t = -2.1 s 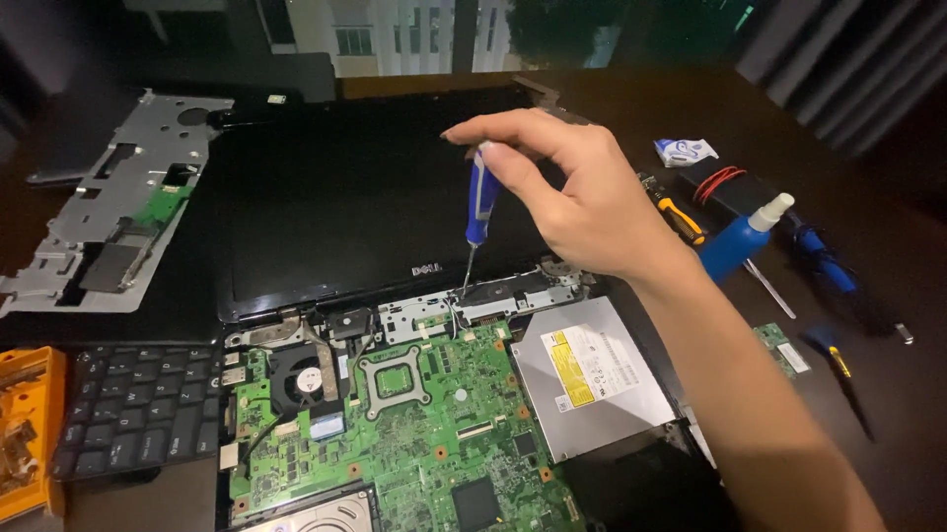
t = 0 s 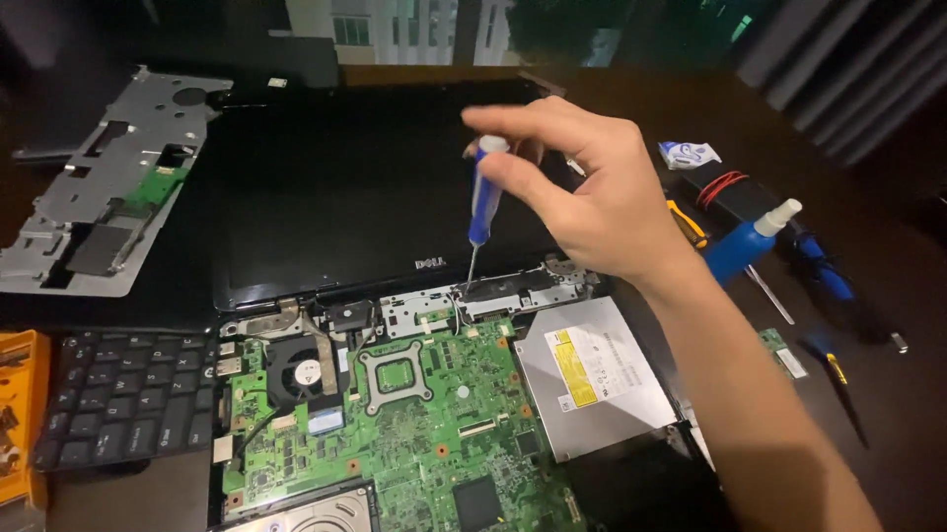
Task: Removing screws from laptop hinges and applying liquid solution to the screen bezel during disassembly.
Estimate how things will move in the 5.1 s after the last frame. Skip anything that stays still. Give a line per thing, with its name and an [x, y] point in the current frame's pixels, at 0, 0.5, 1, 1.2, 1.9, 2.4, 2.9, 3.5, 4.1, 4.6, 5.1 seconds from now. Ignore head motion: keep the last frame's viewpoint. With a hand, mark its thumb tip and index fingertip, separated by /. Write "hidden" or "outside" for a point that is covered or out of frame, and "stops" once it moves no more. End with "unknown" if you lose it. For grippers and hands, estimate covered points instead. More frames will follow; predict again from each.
right hand: [486, 161]/[471, 117] [483, 165]/[490, 121] [478, 162]/[465, 146] [475, 153]/[459, 137] [469, 156]/[466, 118] [466, 160]/[457, 131] [470, 166]/[453, 124] [482, 160]/[457, 121] [480, 167]/[457, 129] [486, 161]/[461, 122] [496, 147]/[472, 101]

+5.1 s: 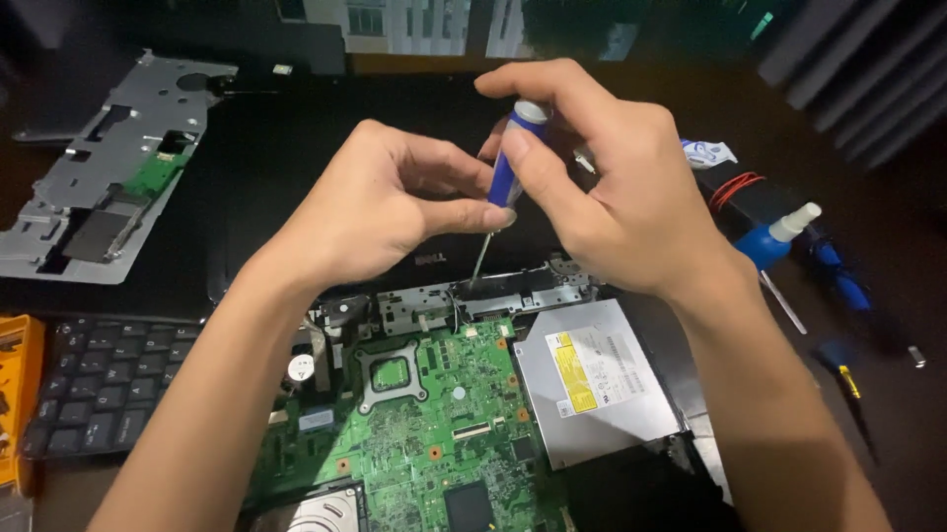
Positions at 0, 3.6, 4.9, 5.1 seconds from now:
blue-handled screwdriver: [500, 195] [619, 286] [595, 446] [658, 293]
left hand: [508, 225]/[509, 200] [420, 447]/[377, 455] [340, 380]/[319, 353] [323, 372]/[302, 335]
right hand: [510, 139]/[486, 89] [570, 274]/[570, 258] [517, 490]/[532, 439] [595, 287]/[585, 280]

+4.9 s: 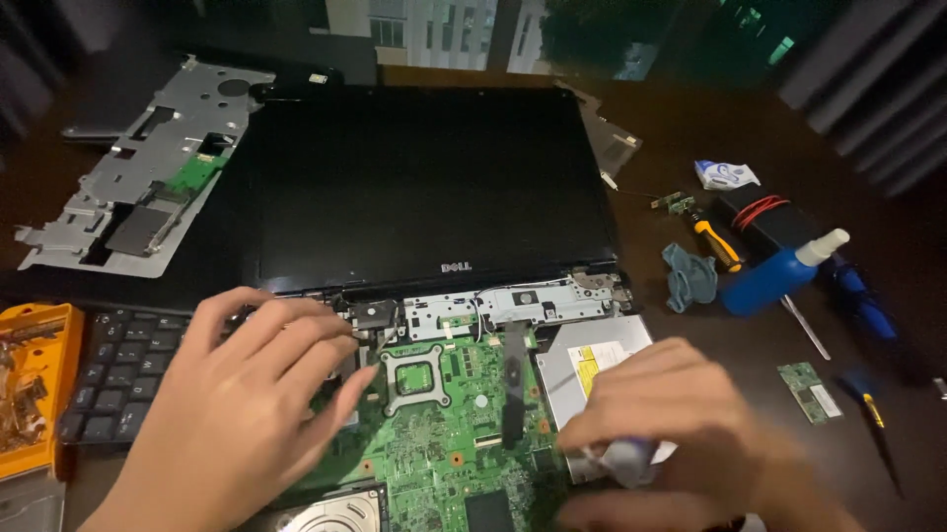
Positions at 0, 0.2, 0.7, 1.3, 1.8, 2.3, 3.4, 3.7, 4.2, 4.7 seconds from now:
blue-handled screwdriver: [633, 461] [707, 313] [657, 293] [639, 314] [674, 288] [677, 319] [656, 340] [673, 347] [703, 348] [709, 331]
left hand: [371, 383]/[353, 355] [355, 375]/[337, 336] [374, 392]/[343, 291] [373, 389]/[341, 291] [273, 330]/[256, 274] [265, 338]/[217, 426] [280, 303]/[227, 404] [279, 297]/[229, 405] [288, 317]/[198, 418] [288, 346]/[221, 383]
right hand: [554, 501]/[568, 451] [628, 302]/[617, 296] [583, 303]/[601, 281] [586, 310]/[565, 269] [609, 283]/[643, 304] [602, 315]/[664, 348] [593, 294]/[648, 355] [595, 294]/[645, 350] [619, 286]/[659, 309] [640, 287]/[655, 289]

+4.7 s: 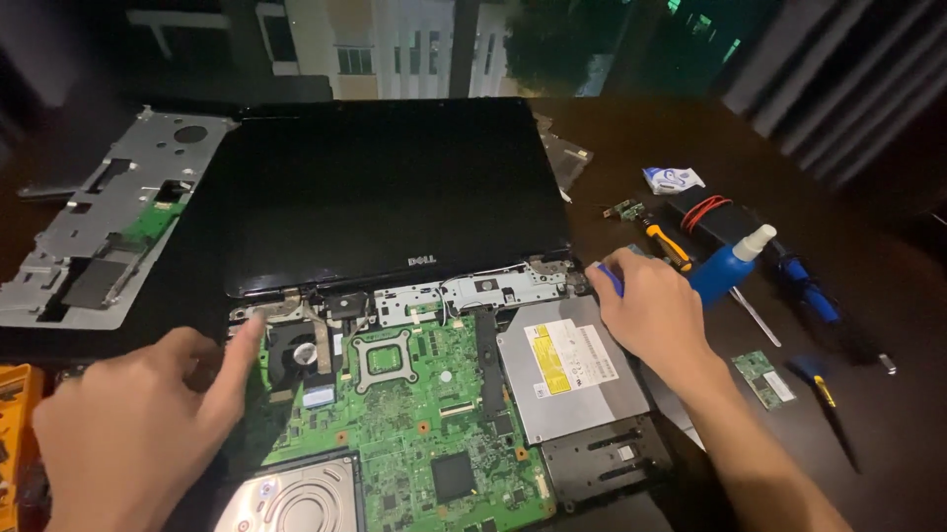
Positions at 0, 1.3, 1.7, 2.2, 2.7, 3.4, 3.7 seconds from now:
blue-handled screwdriver: [613, 281] [608, 303] stops
blue spray bottle: [725, 270] [728, 243] [607, 339] [588, 395] [596, 343] [599, 338] [633, 318]
left hand: [268, 334]/[208, 373] [280, 345]/[231, 343] [283, 344]/[242, 351] [283, 341]/[242, 356] [282, 339]/[241, 359] [283, 339]/[241, 360] [291, 347]/[243, 375]
right hand: [588, 273]/[605, 275] [699, 229]/[733, 224] [623, 255]/[581, 290] [602, 282]/[585, 380] [623, 298]/[576, 347] [640, 266]/[586, 354] [652, 282]/[614, 346]

